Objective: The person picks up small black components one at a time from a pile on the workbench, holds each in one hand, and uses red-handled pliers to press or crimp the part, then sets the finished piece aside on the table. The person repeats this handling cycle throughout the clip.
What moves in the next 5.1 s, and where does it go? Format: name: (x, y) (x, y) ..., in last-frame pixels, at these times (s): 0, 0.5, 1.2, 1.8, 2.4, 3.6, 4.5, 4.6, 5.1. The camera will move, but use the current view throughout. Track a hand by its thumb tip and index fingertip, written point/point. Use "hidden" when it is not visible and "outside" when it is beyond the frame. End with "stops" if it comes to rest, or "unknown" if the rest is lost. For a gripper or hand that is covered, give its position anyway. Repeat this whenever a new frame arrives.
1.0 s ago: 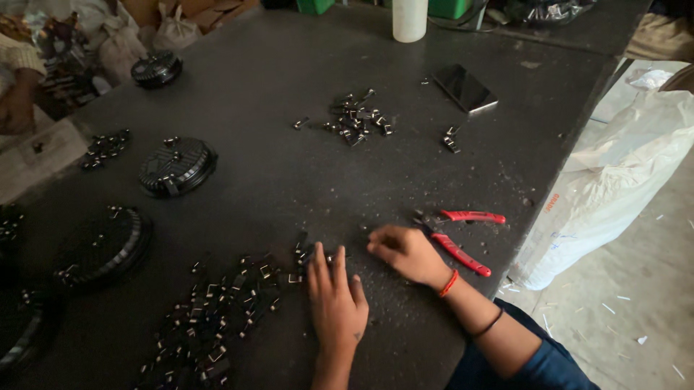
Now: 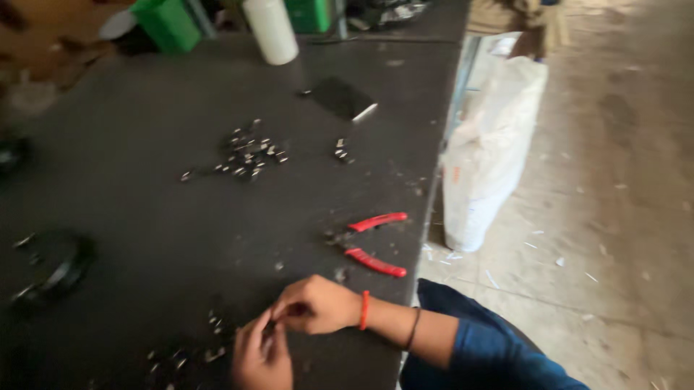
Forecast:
red-handled pliers: (356, 241) (356, 241) (356, 241) (356, 241) (356, 241) (359, 317) stops
small black component with metal clip: (271, 322) (265, 320) hidden hidden (292, 313) (324, 317) stops
left hand: (277, 321)/(266, 307) (261, 316)/(246, 319) (273, 325)/(274, 306) (254, 312)/(256, 296) (291, 317)/(288, 311) (329, 319)/(331, 312) stops
right hand: (282, 325)/(276, 318) (282, 322)/(279, 323) (297, 349)/(299, 348) (313, 308)/(309, 314) (319, 336)/(309, 325) (383, 333)/(346, 295) (372, 334)/(343, 296) stops

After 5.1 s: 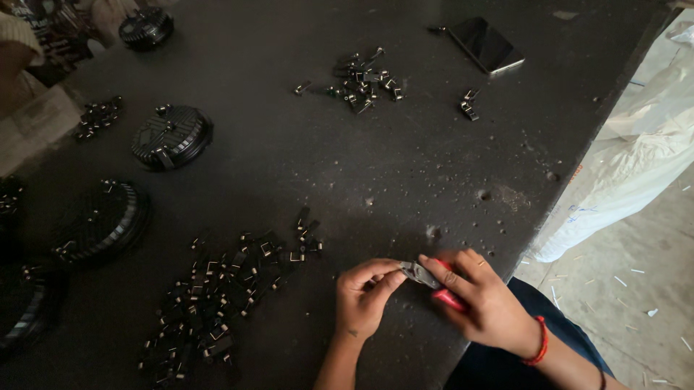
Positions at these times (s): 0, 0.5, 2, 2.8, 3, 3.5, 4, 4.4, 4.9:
red-handled pliers: (435, 282) (436, 283) (437, 273) (451, 202) stops
small black component with metal clip: (399, 269) (401, 270) (398, 262) (373, 275) (373, 279) (374, 267) (376, 262) (386, 270) (376, 184)
left hand: (402, 275)/(403, 267) (403, 277)/(403, 268) (394, 272)/(397, 262) (363, 253)/(365, 237) (358, 253)/(360, 229) (368, 262)/(362, 252) (371, 269)/(365, 256) (380, 278)/(377, 267) (360, 247)/(343, 229)
right hand: (441, 300)/(424, 256) (437, 307)/(422, 256) (438, 280)/(430, 243) (399, 263)/(397, 254) (384, 286)/(388, 276) (388, 274)/(384, 267) (393, 268)/(388, 263) (401, 272)/(397, 266) (391, 207)/(388, 191)

